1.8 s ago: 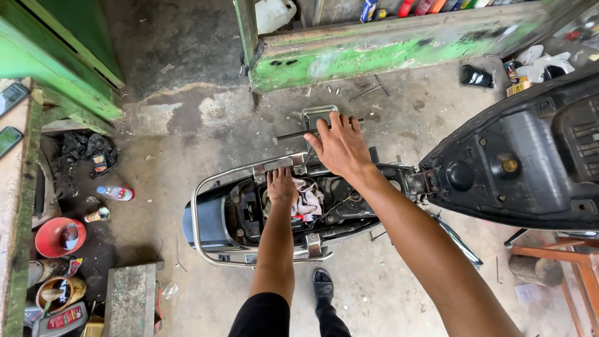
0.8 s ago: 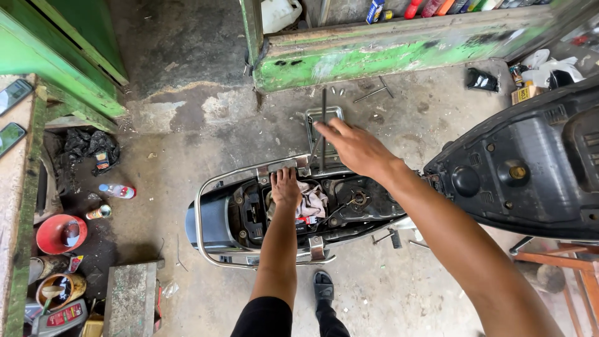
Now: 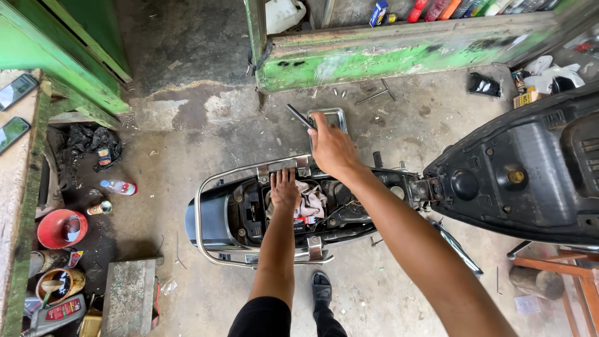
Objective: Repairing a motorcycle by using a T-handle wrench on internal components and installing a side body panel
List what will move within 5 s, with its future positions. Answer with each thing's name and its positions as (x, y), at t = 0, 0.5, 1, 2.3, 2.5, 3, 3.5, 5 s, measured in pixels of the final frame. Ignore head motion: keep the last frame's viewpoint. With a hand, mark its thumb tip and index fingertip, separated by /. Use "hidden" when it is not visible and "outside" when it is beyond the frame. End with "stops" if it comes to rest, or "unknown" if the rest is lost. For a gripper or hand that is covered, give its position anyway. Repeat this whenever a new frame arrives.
black T-handle wrench: (314, 131) (312, 131) (327, 147) (313, 130) (312, 128) (305, 116) (290, 120) (280, 125)
left hand: (297, 188)/(291, 169) (298, 190)/(291, 170) (298, 190)/(293, 171) (326, 141)/(323, 148) (318, 133)/(308, 146) (307, 129)/(301, 124) (292, 135)/(294, 134) (291, 135)/(284, 136)
right hand: (311, 131)/(309, 120) (338, 133)/(315, 130) (307, 154)/(325, 144) (293, 138)/(302, 110) (301, 142)/(292, 104) (300, 103)/(287, 94) (276, 114)/(282, 105) (275, 121)/(276, 110)

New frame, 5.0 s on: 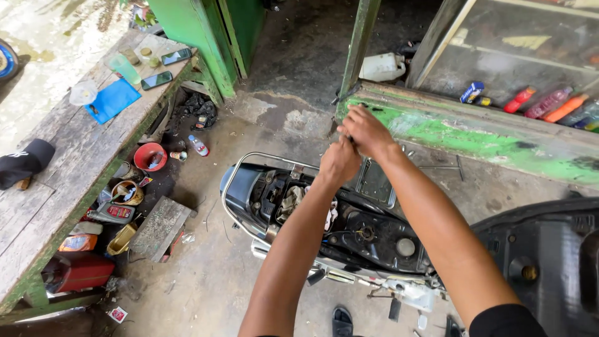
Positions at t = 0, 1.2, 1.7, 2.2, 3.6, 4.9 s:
black T-handle wrench: (346, 139) (328, 193) (324, 190) (319, 193) (324, 192) (339, 197)
left hand: (353, 149)/(347, 150) (323, 199)/(320, 195) (323, 200)/(322, 192) (318, 200)/(318, 195) (310, 194)/(310, 195) (325, 197)/(322, 198)
right hand: (344, 135)/(347, 127) (330, 201)/(332, 193) (329, 201)/(332, 192) (326, 201)/(324, 189) (324, 197)/(341, 191) (339, 204)/(352, 195)

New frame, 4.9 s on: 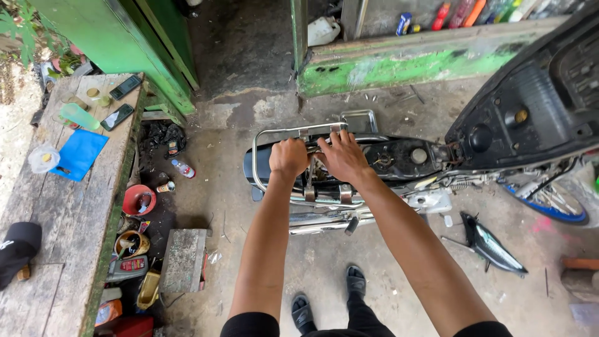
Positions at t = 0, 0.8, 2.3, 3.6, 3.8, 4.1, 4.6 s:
black T-handle wrench: (313, 147) (353, 140) (362, 166) (494, 223) (516, 252) (564, 288) outside
left hand: (300, 151)/(298, 154) (276, 176)/(266, 171) (270, 186)/(258, 174) (425, 218)/(430, 197) (463, 233)/(474, 219) (523, 254)/(506, 248) (588, 271)/(585, 271)
right hand: (315, 154)/(323, 143) (355, 142)/(372, 145) (363, 169)/(370, 170) (500, 248)/(499, 241) (541, 279)/(542, 271) outside outside

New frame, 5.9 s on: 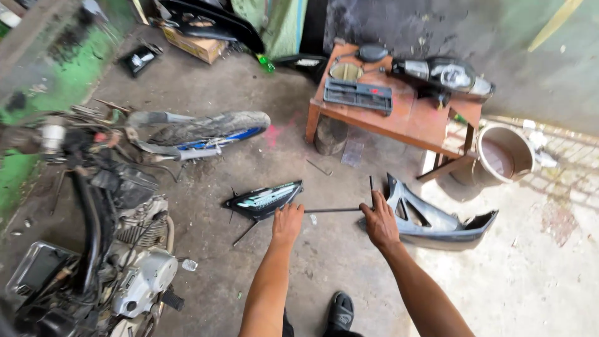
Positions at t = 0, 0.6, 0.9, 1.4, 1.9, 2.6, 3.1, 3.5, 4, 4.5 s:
black T-handle wrench: (329, 211) (328, 218) (326, 216) (324, 214) (321, 213) (307, 222) stops
black side body panel with teal graphics: (265, 199) (265, 199) (265, 199) (265, 199) (265, 199) (258, 213) stops
left hand: (296, 210)/(298, 213) (306, 217)/(308, 217) (307, 214)/(309, 213) (308, 212)/(309, 211) (305, 214)/(306, 205) (231, 214)/(218, 213) (223, 215)/(213, 218) (233, 211)/(218, 211) (232, 210)/(222, 209) (223, 212)/(219, 215)
right hand: (367, 213)/(361, 205) (353, 223)/(352, 220) (348, 219)/(348, 217) (347, 219)/(348, 217) (342, 219)/(347, 210) (290, 208)/(297, 199) (286, 204)/(294, 196) (287, 205)/(295, 195) (287, 207)/(294, 198) (284, 205)/(298, 199)

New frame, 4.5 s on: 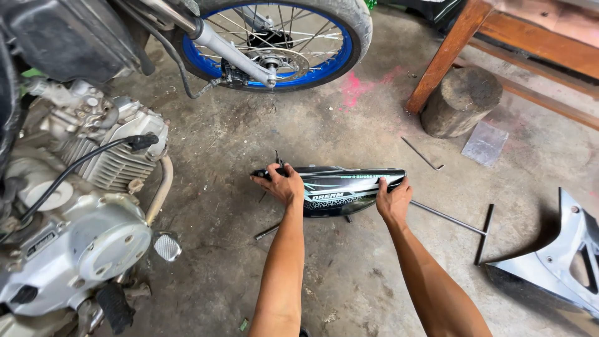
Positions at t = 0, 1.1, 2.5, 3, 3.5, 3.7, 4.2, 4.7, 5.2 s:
black side body panel with teal graphics: (333, 190) (303, 228) outside outside (27, 254) outside outside outside outside
left hand: (286, 164)/(279, 167) (231, 193)/(171, 218) outside outside outside outside outside outside outside
right hand: (380, 179)/(403, 177) (358, 171)/(381, 165) (219, 162)/(249, 134) (203, 128)/(239, 115) (160, 164)/(187, 151) (146, 167)/(175, 154) (102, 198)/(131, 188) (54, 205)/(100, 188) (29, 203)/(81, 182)

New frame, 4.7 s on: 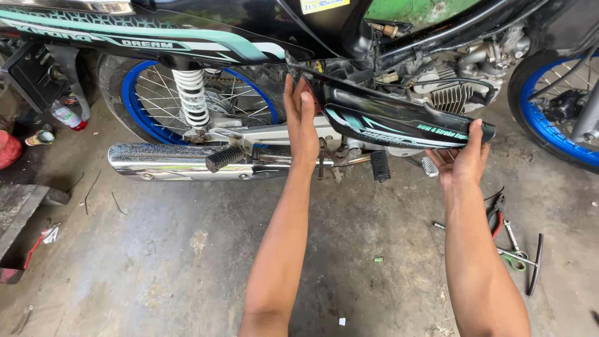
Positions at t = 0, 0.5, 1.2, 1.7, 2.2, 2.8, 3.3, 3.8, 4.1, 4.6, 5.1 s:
black side body panel with teal graphics: (393, 116) (372, 115) (329, 106) (308, 102) (326, 101) (338, 95) (341, 89) (345, 87) (346, 87) (343, 89) (335, 86)
left hand: (306, 98)/(289, 78) (291, 90)/(271, 87) (248, 86)/(234, 77) (235, 79)/(219, 70) (248, 83)/(225, 77) (255, 79)/(226, 73) (260, 77)/(228, 73) (248, 80)/(232, 73) (226, 77)/(231, 66) (232, 77)/(228, 70) (241, 76)/(235, 77)
right hand: (481, 122)/(471, 129) (460, 111)/(465, 119) (400, 125)/(422, 112) (377, 118)/(387, 115) (392, 112)/(408, 105) (405, 96)/(423, 89) (411, 84)/(428, 74) (410, 84)/(431, 74) (412, 84)/(434, 74) (406, 89)/(429, 79) (400, 85)/(419, 76)

